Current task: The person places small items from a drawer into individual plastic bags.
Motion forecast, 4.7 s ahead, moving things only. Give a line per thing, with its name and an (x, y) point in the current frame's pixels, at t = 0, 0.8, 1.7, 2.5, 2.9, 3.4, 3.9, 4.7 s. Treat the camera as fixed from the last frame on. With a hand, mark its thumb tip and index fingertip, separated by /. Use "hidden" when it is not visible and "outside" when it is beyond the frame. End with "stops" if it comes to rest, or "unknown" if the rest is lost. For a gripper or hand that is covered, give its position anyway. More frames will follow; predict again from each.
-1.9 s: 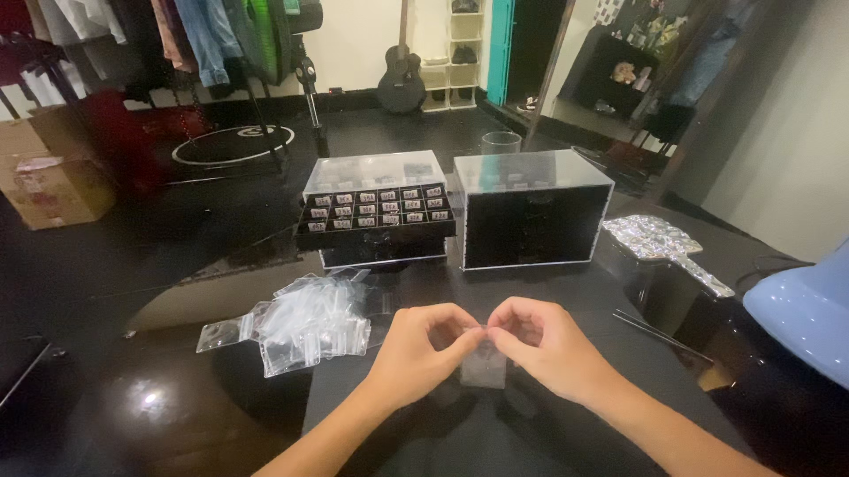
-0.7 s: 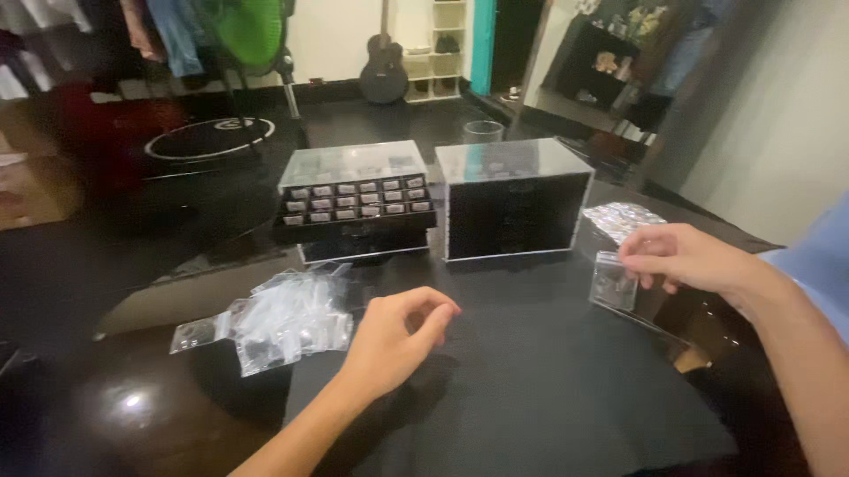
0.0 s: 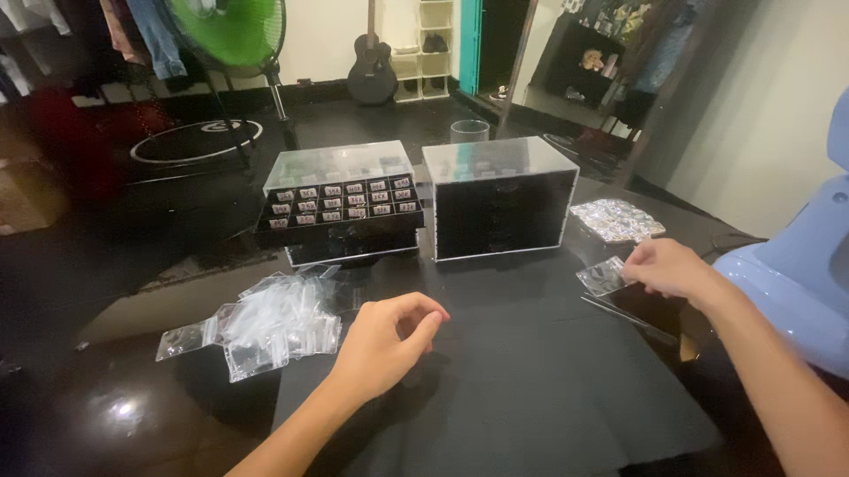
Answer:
small clear zip bag: hidden hidden hidden (275, 285) (420, 327) (434, 339) (435, 347) (436, 337)
left hand: (435, 318)/(446, 329) (437, 319)/(446, 330) (303, 303)/(302, 298) (269, 279)/(272, 286) (422, 311)/(427, 316) (431, 327)/(436, 303) (459, 356)/(448, 329) (462, 348)/(453, 311)
right hand: (626, 274)/(627, 277) (619, 275)/(623, 277) (515, 298)/(517, 299) (505, 320)/(507, 322) (459, 320)/(446, 328) (453, 336)/(456, 347) (460, 338)/(466, 348) (429, 336)/(435, 341)

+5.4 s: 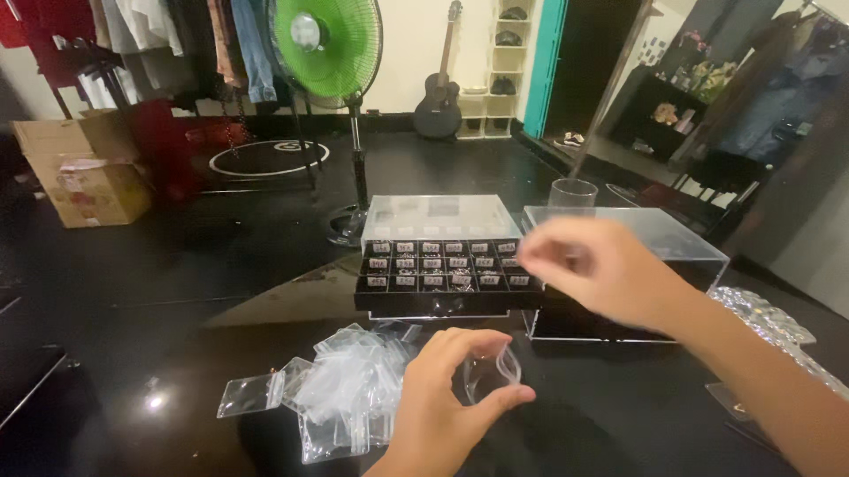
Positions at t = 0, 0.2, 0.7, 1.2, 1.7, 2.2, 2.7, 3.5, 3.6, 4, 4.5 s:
small clear zip bag: (492, 375) (492, 380) (501, 387) (490, 373) (488, 368) stops
left hand: (534, 392)/(508, 347) (535, 397)/(512, 355) (541, 408)/(521, 363) (527, 390)/(509, 351) (522, 382)/(509, 350) (518, 384)/(506, 349) (511, 378)/(498, 344) (515, 384)/(500, 349) (516, 383)/(501, 351) (518, 386)/(504, 354) (512, 386)/(498, 350)
right hand: (528, 266)/(521, 267) (465, 255)/(474, 264) (466, 263)/(465, 265) (457, 254)/(460, 258) (458, 254)/(464, 260) (479, 250)/(482, 267) (467, 257)/(478, 268) (474, 264)/(479, 268) (468, 259)/(487, 260) (459, 260)/(461, 266) (468, 254)/(464, 254)

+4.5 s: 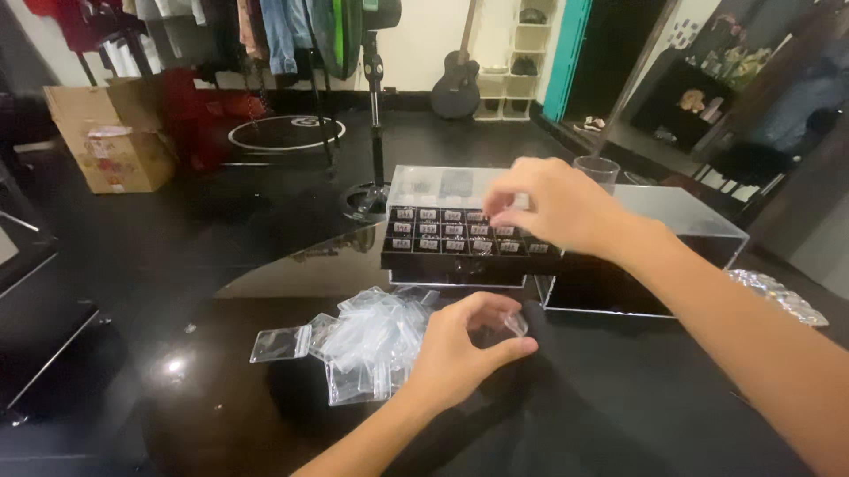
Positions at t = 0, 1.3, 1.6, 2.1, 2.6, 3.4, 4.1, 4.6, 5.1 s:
small clear zip bag: (504, 327) (612, 398) (606, 399) (601, 418) (604, 421) (606, 431) (602, 435) (600, 426) (599, 443)
left hand: (532, 345)/(519, 313) (604, 387)/(624, 390) (606, 396)/(605, 396) (603, 400)/(597, 408) (596, 410)/(605, 414) (609, 417)/(605, 421) (601, 401)/(600, 405) (601, 398)/(594, 402) (608, 412)/(599, 422)
right hand: (495, 221)/(490, 221) (621, 406)/(611, 380) (614, 402)/(604, 398) (611, 405)/(611, 415) (613, 408)/(611, 415) (613, 409)/(620, 430) (614, 403)/(612, 413) (622, 398)/(621, 411) (614, 409)/(614, 426)

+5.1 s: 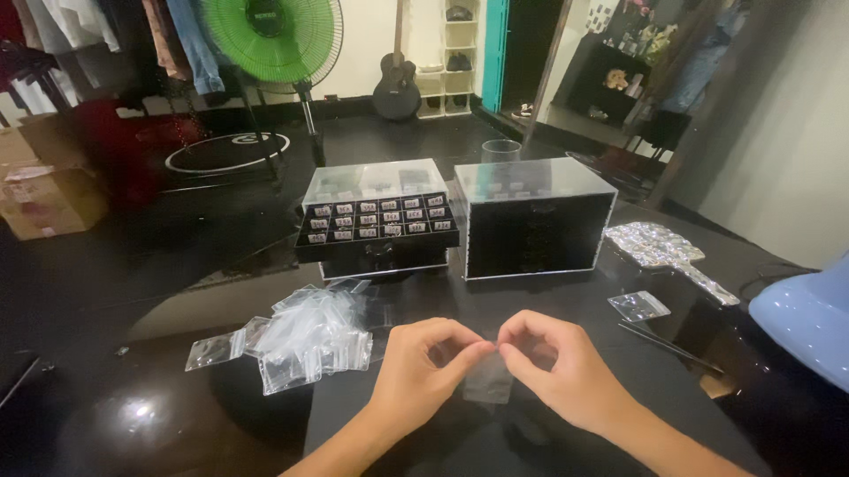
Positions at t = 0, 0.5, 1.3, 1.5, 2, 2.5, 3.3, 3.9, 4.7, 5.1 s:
small clear zip bag: (488, 375) (489, 379) (677, 324) (675, 332) (667, 332) stops
small clear zip bag: hidden hidden hidden hidden hidden hidden (337, 300) (480, 328) (491, 360) (485, 384)
left hand: (491, 348)/(486, 358) (491, 350)/(484, 364) (478, 346)/(487, 342) (478, 349)/(488, 348) (475, 354)/(484, 358) (427, 323)/(400, 336) (338, 298)/(345, 287) (500, 331)/(492, 324) (515, 393)/(514, 361) (485, 353)/(488, 365)
right hand: (503, 347)/(504, 361) (499, 353)/(504, 364) (700, 320)/(699, 328) (700, 331)/(701, 338) (678, 308)/(694, 310) (492, 239)/(495, 235) (394, 275)/(391, 273) (505, 329)/(501, 354) (502, 358)/(513, 377) (500, 372)/(510, 389)

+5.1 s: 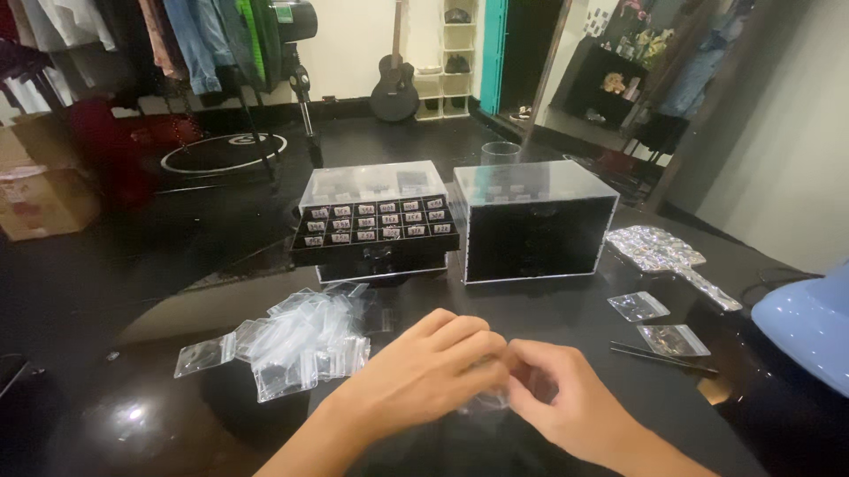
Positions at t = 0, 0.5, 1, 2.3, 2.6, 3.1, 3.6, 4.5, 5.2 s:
small clear zip bag: (486, 396) (487, 360) (500, 354) (387, 302) (376, 309) (400, 319) (393, 329) (484, 338) (492, 352)
left hand: (486, 364)/(489, 377) (501, 383)/(505, 345) (502, 354)/(503, 328) (412, 313)/(407, 276) (403, 317)/(395, 277) (413, 319)/(416, 303) (417, 332)/(413, 300) (477, 321)/(518, 338) (475, 342)/(476, 345)
right hand: (500, 383)/(511, 400) (509, 362)/(517, 358) (502, 364)/(490, 379) (478, 249)/(469, 246) (413, 200)/(417, 204) (392, 216)/(399, 224) (385, 210)/(394, 212) (502, 332)/(476, 321) (508, 341)/(510, 346)

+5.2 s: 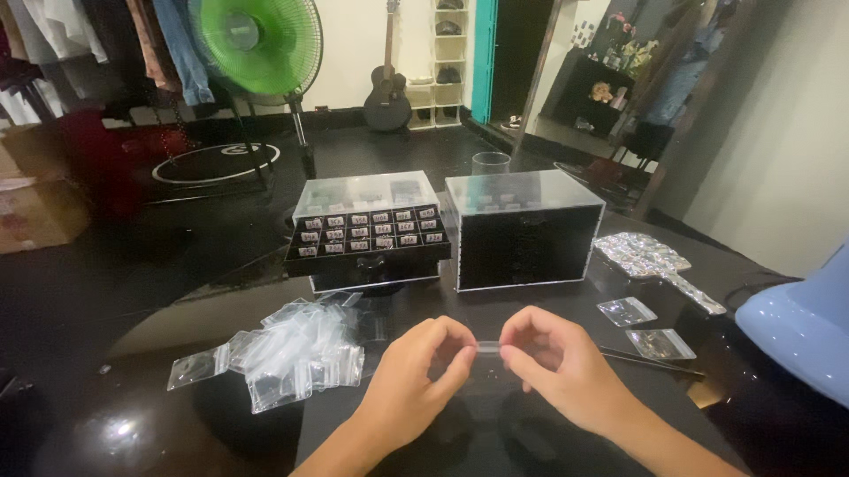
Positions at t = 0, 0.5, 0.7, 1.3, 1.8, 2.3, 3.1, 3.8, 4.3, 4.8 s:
small clear zip bag: (487, 362) (485, 368) (484, 371) (485, 376) (487, 381) (484, 381) (488, 374) (485, 382) (483, 365) (479, 373)
left hand: (470, 353)/(471, 356) (474, 357)/(473, 367) (479, 363)/(471, 368) (483, 366)/(474, 380) (484, 364)/(478, 371) (477, 359)/(474, 368) (477, 353)/(476, 365) (477, 357)/(478, 368) (470, 342)/(477, 347) (483, 354)/(486, 347)
right hand: (503, 351)/(504, 355) (501, 357)/(501, 365) (499, 360)/(498, 370) (492, 365)/(494, 375) (495, 363)/(498, 375) (501, 357)/(500, 366) (505, 353)/(506, 366) (491, 360)/(494, 373) (497, 345)/(495, 357) (491, 356)/(498, 368)

